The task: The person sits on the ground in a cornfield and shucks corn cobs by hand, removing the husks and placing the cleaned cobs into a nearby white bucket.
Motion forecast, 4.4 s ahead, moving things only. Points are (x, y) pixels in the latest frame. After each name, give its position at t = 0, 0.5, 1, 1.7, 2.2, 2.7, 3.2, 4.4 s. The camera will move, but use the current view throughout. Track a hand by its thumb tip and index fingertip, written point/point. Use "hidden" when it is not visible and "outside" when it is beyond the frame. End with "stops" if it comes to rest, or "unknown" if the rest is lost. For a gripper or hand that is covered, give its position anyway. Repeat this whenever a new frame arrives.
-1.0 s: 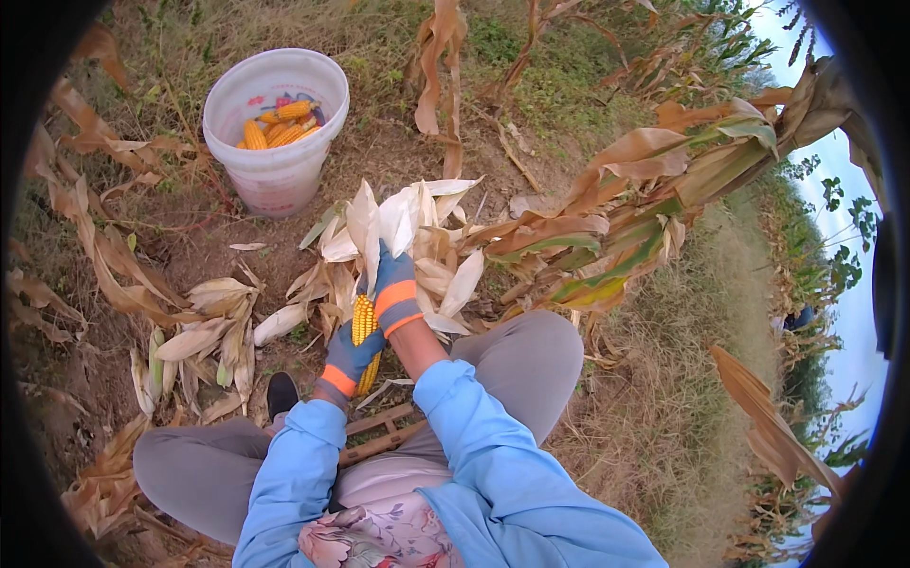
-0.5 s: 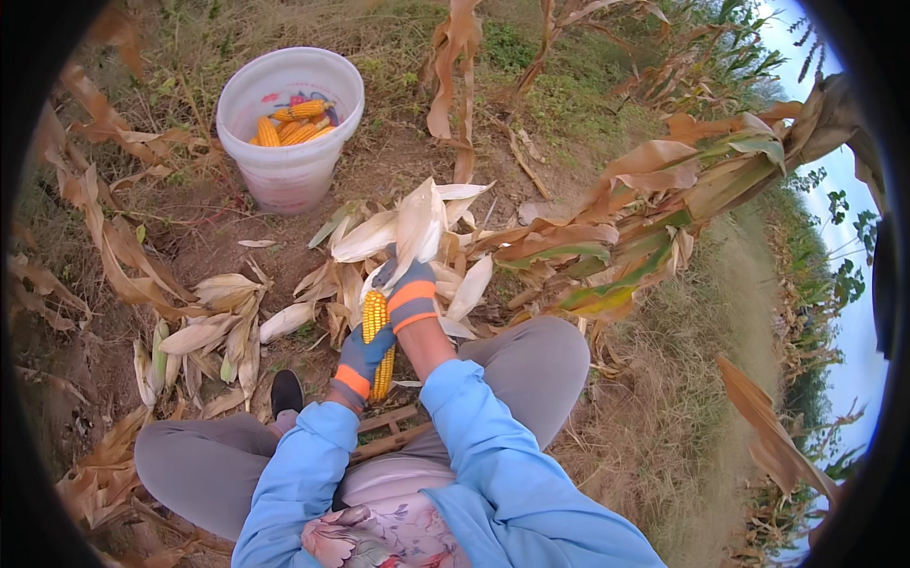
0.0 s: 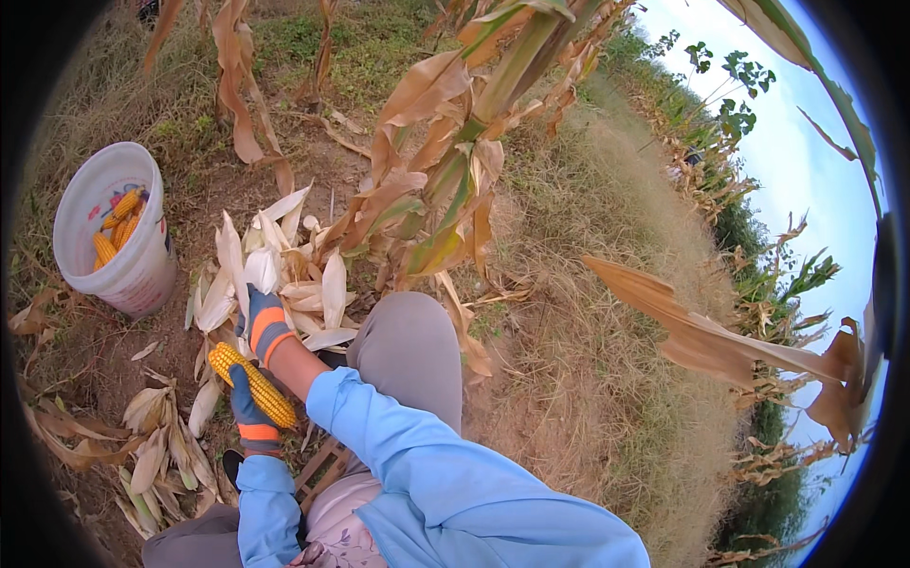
yellow corn cob: (252, 385) (224, 377) (245, 365) (156, 195) (118, 240) stops
bunch of pale corn husks: (242, 273) (247, 309) stops
corn ear in tan husk: (149, 461) (149, 461) (149, 461) (149, 461) (149, 461) (149, 461) (149, 461) (171, 423)
left hand: (236, 369)/(253, 362) (206, 364)/(222, 355) (215, 363)/(231, 351) (219, 373)/(221, 367) (216, 385)/(223, 384) (218, 388)/(220, 388) (168, 437)/(167, 449) (175, 382)/(169, 384)
right hand: (248, 282)/(239, 290) (216, 337)/(230, 338) (216, 356)/(222, 352) (136, 188)/(130, 200) (141, 273)/(142, 276) (136, 295)/(132, 294) (204, 383)/(203, 374) (223, 404)/(224, 397)

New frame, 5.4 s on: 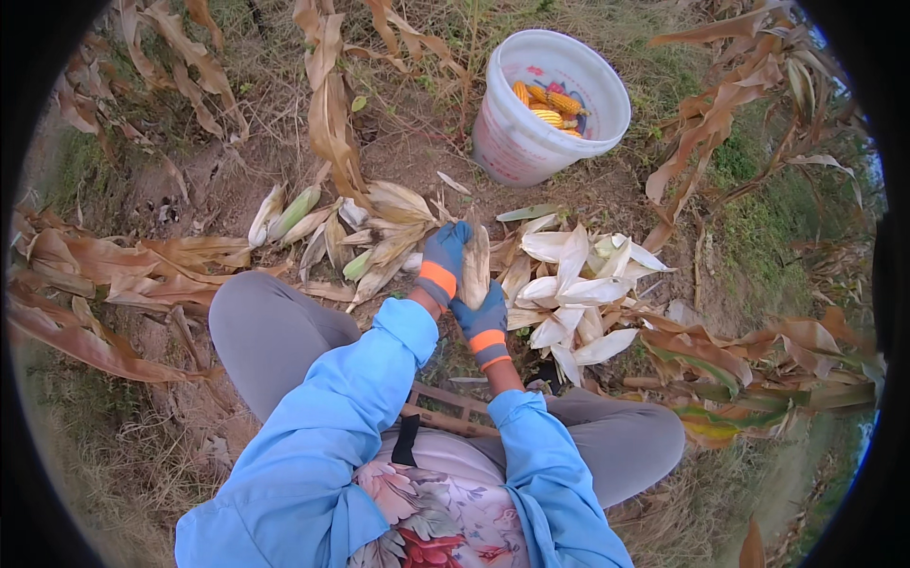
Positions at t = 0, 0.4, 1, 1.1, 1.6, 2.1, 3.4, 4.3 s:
corn ear in tan husk: (475, 263) (479, 263) (493, 261) (499, 259) (554, 264) (588, 288) (582, 271) (541, 260)
left hand: (463, 225)/(469, 227) (460, 227)/(471, 229) (450, 228)/(468, 231) (454, 230)/(467, 235) (482, 248)/(470, 258) (461, 257)/(451, 263) (514, 258)/(508, 239) (529, 256)/(532, 234)
right hand: (453, 300)/(483, 280) (456, 297)/(487, 280) (476, 284)/(505, 261) (481, 278)/(512, 261) (550, 264)/(556, 255) (609, 283)/(597, 273) (585, 272)/(592, 253) (545, 258)/(551, 240)

